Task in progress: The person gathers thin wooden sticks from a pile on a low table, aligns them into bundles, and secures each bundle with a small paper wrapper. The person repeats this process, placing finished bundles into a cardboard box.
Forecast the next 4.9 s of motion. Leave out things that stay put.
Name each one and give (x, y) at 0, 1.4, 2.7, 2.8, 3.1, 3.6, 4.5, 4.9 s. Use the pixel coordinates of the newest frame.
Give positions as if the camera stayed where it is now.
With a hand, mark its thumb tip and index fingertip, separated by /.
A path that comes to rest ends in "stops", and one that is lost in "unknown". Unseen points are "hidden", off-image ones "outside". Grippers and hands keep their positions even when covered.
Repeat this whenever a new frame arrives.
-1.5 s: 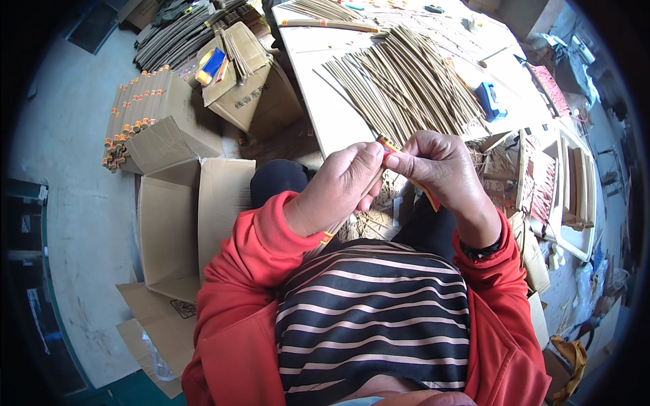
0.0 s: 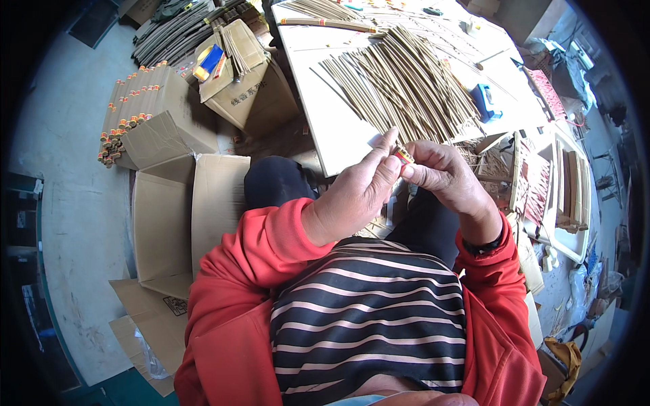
bundle of thin wooden sticks: (374, 198) (377, 220) (365, 220) (365, 218) (360, 195) (362, 191) (386, 195) (389, 187)
red and yellow paper wrapper: (402, 155) (414, 175) (411, 174) (411, 172) (409, 146) (400, 125) (415, 147) (422, 136)
left hand: (395, 160)/(394, 132) (408, 179)/(398, 145) (398, 165)/(415, 154) (398, 164)/(413, 152) (401, 136)/(389, 112) (393, 122)/(397, 127) (414, 145)/(428, 145) (424, 131)/(430, 136)
right hand: (404, 170)/(397, 172) (425, 188)/(417, 177) (428, 199)/(421, 183) (428, 200)/(422, 182) (438, 164)/(435, 149) (411, 139)/(406, 151) (417, 161)/(424, 130) (433, 144)/(428, 119)

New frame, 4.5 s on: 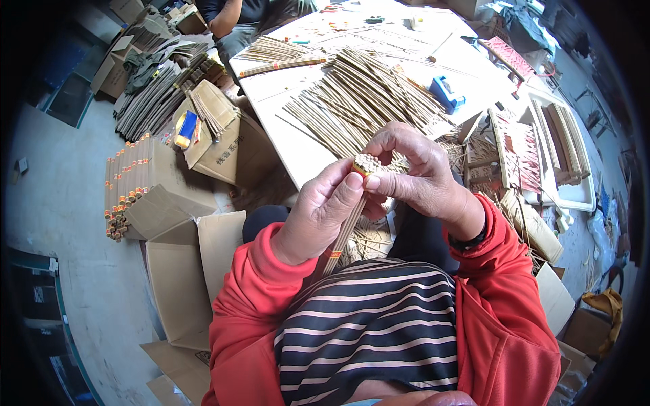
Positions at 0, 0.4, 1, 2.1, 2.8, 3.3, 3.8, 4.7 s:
bundle of thin wooden sticks: (347, 225) (346, 218) (344, 187) (339, 198) (331, 210) (322, 212) (324, 170) (325, 166)
red and yellow paper wrapper: (363, 174) (368, 161) (351, 142) (350, 143) (335, 151) (336, 133) (331, 142) (333, 142)
left hand: (356, 175)/(379, 166) (362, 158)/(377, 157) (347, 140)/(359, 139) (343, 140)/(358, 135) (328, 146)/(347, 148) (333, 135)/(344, 139) (349, 149)/(344, 146) (342, 157)/(340, 152)
right hand: (366, 187)/(368, 155) (379, 165)/(374, 141) (451, 92)/(458, 98) (457, 108)/(459, 112) (456, 106)/(455, 109) (408, 118)/(407, 123) (344, 148)/(351, 148) (345, 149)/(366, 142)

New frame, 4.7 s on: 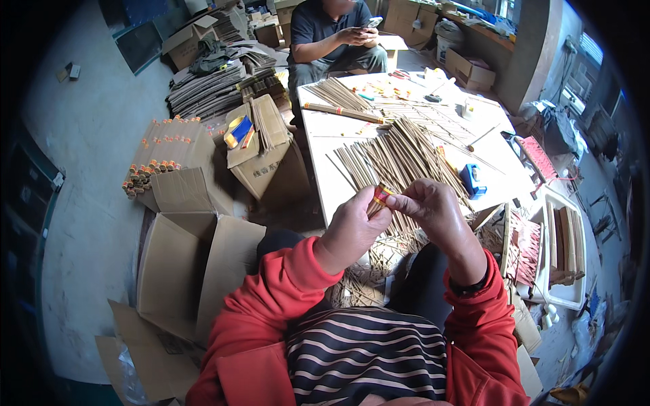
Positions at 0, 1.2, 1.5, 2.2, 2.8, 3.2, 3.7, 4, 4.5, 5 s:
bundle of thin wooden sticks: (370, 211) (352, 250) (322, 201) (400, 152) (346, 173) (323, 219) (329, 221) (331, 225) (333, 180) (336, 189)
red and yellow paper wrapper: (383, 195) (387, 197) (288, 113) hidden hidden hidden hidden hidden hidden hidden
left hand: (385, 209)/(385, 204) (369, 177)/(390, 205) (288, 117)/(325, 114) (339, 237)/(353, 242) (319, 202)/(312, 182) (303, 168)/(308, 156) (300, 146)/(304, 142) (311, 158)/(322, 135) (358, 154)/(348, 156) (360, 175)/(348, 176)
right hand: (392, 203)/(407, 203) (398, 202)/(401, 202) (403, 202)/(393, 202) (354, 178)/(360, 176) (328, 199)/(336, 197) (323, 251)/(333, 246) (324, 244)/(330, 238) (315, 242)/(326, 237) (319, 208)/(321, 190) (317, 218)/(323, 186)

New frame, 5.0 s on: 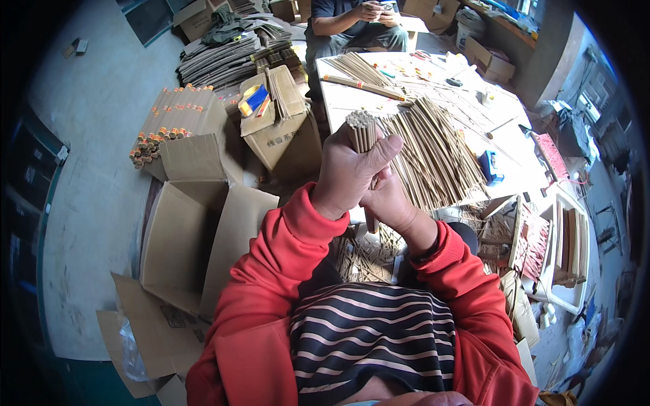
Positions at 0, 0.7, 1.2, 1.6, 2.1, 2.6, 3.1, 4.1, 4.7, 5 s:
bundle of thin wooden sticks: (366, 157) (357, 184) (381, 215) (381, 209) (382, 217) (389, 217) (389, 214) (384, 217) (368, 243) (368, 248)
red and yellow paper wrapper: hidden hidden (464, 149) (466, 139) (470, 152) (470, 151) (470, 149) (465, 141) (405, 198) (407, 201)
left hand: (395, 143)/(382, 144) (393, 185)/(372, 183) (415, 209)/(401, 214) (413, 203)/(402, 207) (416, 210)/(403, 214) (422, 213)/(405, 219) (419, 213)/(407, 215) (420, 210)/(409, 213) (413, 219)/(410, 215) (415, 222)/(414, 217)
right hand: (342, 187)/(349, 155) (459, 155)/(456, 154) (460, 135)/(465, 140) (464, 127)/(468, 136) (471, 144)/(474, 147) (534, 212)/(507, 199) (468, 138)/(475, 145) (465, 141)/(462, 140) (414, 202)/(415, 204) (416, 203)/(417, 206)

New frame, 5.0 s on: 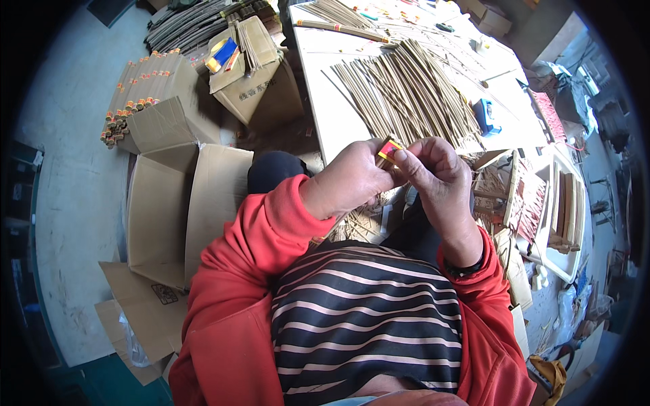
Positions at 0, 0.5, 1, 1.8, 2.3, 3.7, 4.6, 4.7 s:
bundle of thin wooden sticks: (345, 206) (353, 209) (361, 202) (377, 195) (391, 199) (385, 197) (390, 210) (391, 211)
red and yellow paper wrapper: (390, 150) (401, 148) (403, 152) (409, 148) (417, 162) (411, 151) (423, 169) (424, 170)
left hand: (400, 175)/(399, 170) (395, 145)/(403, 173) (389, 135)/(402, 169) (403, 151)/(399, 120) (409, 162)/(382, 118) (409, 152)/(399, 128) (425, 171)/(421, 165) (427, 172)/(423, 168)
right hand: (401, 154)/(403, 157) (406, 158)/(410, 160) (407, 159)/(414, 156) (417, 160)/(405, 157) (426, 169)/(410, 153) (420, 164)/(437, 147) (432, 193)/(423, 174) (432, 195)/(425, 174)

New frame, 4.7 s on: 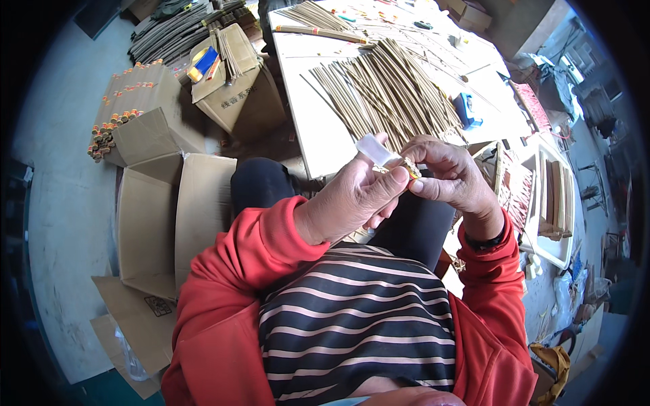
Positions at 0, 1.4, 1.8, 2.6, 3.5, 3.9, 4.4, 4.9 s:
bundle of thin wooden sticks: (371, 208) (365, 227) (365, 224) (367, 227) (350, 208) (349, 205) (362, 203) (361, 183)
red and yellow paper wrapper: (401, 165) (409, 180) (410, 187) (417, 205) (388, 154) (386, 162) (391, 162) (389, 143)
left hand: (402, 166)/(400, 163) (408, 185)/(417, 199) (400, 191)/(412, 199) (408, 183)/(414, 200) (380, 150)/(388, 162) (372, 147)/(388, 156) (392, 159)/(397, 167) (391, 140)/(392, 144)
right hand: (410, 189)/(403, 169) (420, 195)/(412, 182) (421, 191)/(410, 182) (427, 200)/(420, 198) (392, 168)/(394, 171) (394, 159)/(392, 134) (396, 172)/(399, 149) (475, 111)/(476, 115)

